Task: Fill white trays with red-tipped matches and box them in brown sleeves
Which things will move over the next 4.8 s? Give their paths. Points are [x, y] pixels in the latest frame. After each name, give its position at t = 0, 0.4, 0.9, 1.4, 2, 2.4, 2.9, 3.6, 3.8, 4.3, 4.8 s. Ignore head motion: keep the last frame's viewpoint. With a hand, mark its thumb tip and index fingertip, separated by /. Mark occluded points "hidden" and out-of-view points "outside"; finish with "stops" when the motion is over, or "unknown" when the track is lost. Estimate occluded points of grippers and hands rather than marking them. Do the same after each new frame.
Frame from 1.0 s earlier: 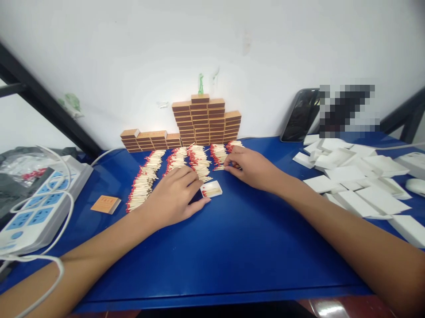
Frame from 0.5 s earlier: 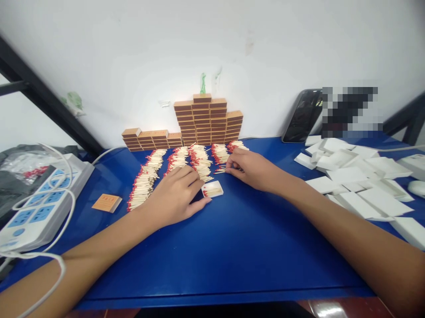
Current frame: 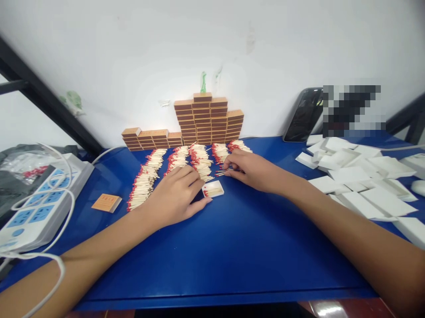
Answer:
pinch of red-tipped matches: [221, 172] [222, 173] [214, 186] hidden hidden hidden hidden hidden hidden hidden hidden
pinch of red-tipped matches: hidden hidden hidden hidden [225, 167] [225, 170] [214, 185] hidden hidden hidden hidden
right hand: [227, 171]/[227, 172] [228, 169]/[230, 174] [222, 182]/[224, 186] [219, 185]/[221, 187] [230, 167]/[231, 168] [231, 168]/[232, 172] [223, 182]/[226, 185] [229, 162]/[227, 162] [229, 163]/[228, 165] [233, 165]/[234, 168] [231, 167]/[231, 168]

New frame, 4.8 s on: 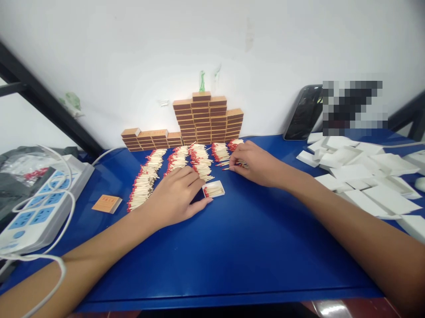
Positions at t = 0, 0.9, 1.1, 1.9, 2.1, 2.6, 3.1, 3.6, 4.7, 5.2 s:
pinch of red-tipped matches: [227, 168] [225, 170] [224, 172] [212, 189] hidden hidden hidden hidden hidden hidden
pinch of red-tipped matches: hidden hidden hidden hidden hidden hidden hidden [226, 171] [222, 175] [212, 188]
right hand: [230, 167]/[231, 168] [227, 168]/[229, 170] [227, 168]/[229, 172] [215, 184]/[218, 189] [212, 186]/[214, 189] [225, 165]/[226, 167] [230, 164]/[230, 164] [230, 166]/[232, 168] [225, 172]/[228, 174] [215, 184]/[218, 191]

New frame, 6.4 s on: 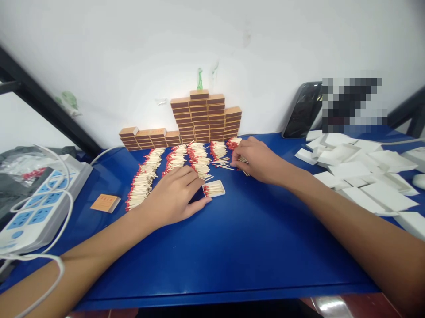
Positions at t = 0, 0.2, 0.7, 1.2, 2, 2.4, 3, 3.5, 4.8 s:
pinch of red-tipped matches: hidden hidden hidden [220, 170] [221, 172] [220, 170] [214, 186] [212, 188] hidden
right hand: [232, 162]/[235, 165] [233, 158]/[236, 163] [228, 167]/[229, 168] [223, 168]/[225, 170] [227, 169]/[231, 173] [223, 168]/[227, 173] [222, 181]/[226, 185] [219, 186]/[222, 188] [225, 165]/[228, 166]

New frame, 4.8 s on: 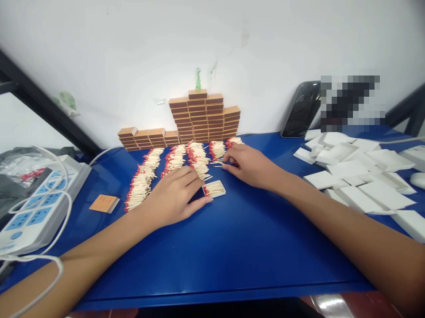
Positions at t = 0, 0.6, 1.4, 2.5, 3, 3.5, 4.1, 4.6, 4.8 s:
pinch of red-tipped matches: [219, 165] [221, 164] [212, 186] [213, 189] hidden hidden hidden hidden hidden
right hand: [225, 165]/[227, 165] [227, 161]/[231, 166] [220, 183]/[225, 187] [215, 185]/[222, 189] [218, 185]/[218, 190] [211, 196]/[209, 202] [217, 191]/[215, 193] [216, 192]/[212, 196] [219, 187]/[216, 192]

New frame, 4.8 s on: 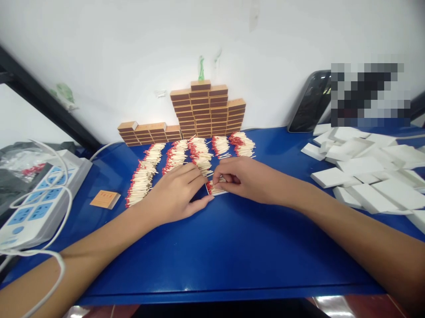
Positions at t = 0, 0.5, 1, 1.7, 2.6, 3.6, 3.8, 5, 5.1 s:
white matchbox tray: [214, 188] [214, 188] [214, 188] [214, 188] [220, 188] [221, 174] [221, 154] [212, 164] [211, 164]
brown matchbox sleeve: [105, 200] [105, 200] [105, 200] [105, 200] [105, 200] [91, 176] [142, 158] [198, 169] [201, 169]
left hand: [213, 196]/[207, 187] [214, 196]/[207, 188] [214, 197]/[208, 188] [214, 196]/[209, 186] [213, 196]/[209, 187] [112, 183]/[107, 177] [155, 166]/[153, 157] [205, 186]/[203, 159] [205, 185]/[204, 157]
right hand: [222, 184]/[219, 189] [223, 187]/[223, 190] [223, 187]/[228, 190] [223, 183]/[222, 185] [221, 197]/[221, 184] [223, 182]/[223, 170] [220, 166]/[223, 154] [210, 177]/[205, 161] [208, 175]/[204, 157]

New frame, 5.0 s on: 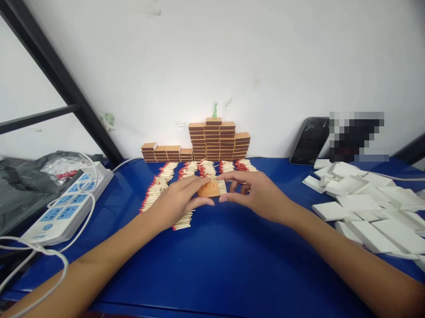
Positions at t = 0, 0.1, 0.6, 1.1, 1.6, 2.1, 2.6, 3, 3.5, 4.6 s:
brown matchbox sleeve: [209, 189] [211, 190] [206, 179] [156, 142] [157, 144] [157, 145] hidden hidden hidden hidden
left hand: [213, 205]/[212, 181] [213, 204]/[214, 180] [207, 192]/[208, 172] [160, 145]/[159, 138] [153, 148]/[154, 144] [164, 146]/[153, 140] [175, 147]/[160, 134] [180, 145]/[167, 129] [199, 147]/[203, 115] [195, 142]/[200, 115]
right hand: [218, 198]/[214, 182] [217, 196]/[213, 179] [210, 203]/[209, 169] [223, 186]/[217, 180] [223, 187]/[219, 187] [223, 189]/[218, 192] [223, 189]/[218, 192] [223, 189]/[218, 192] [224, 186]/[220, 190] [225, 183]/[221, 187]

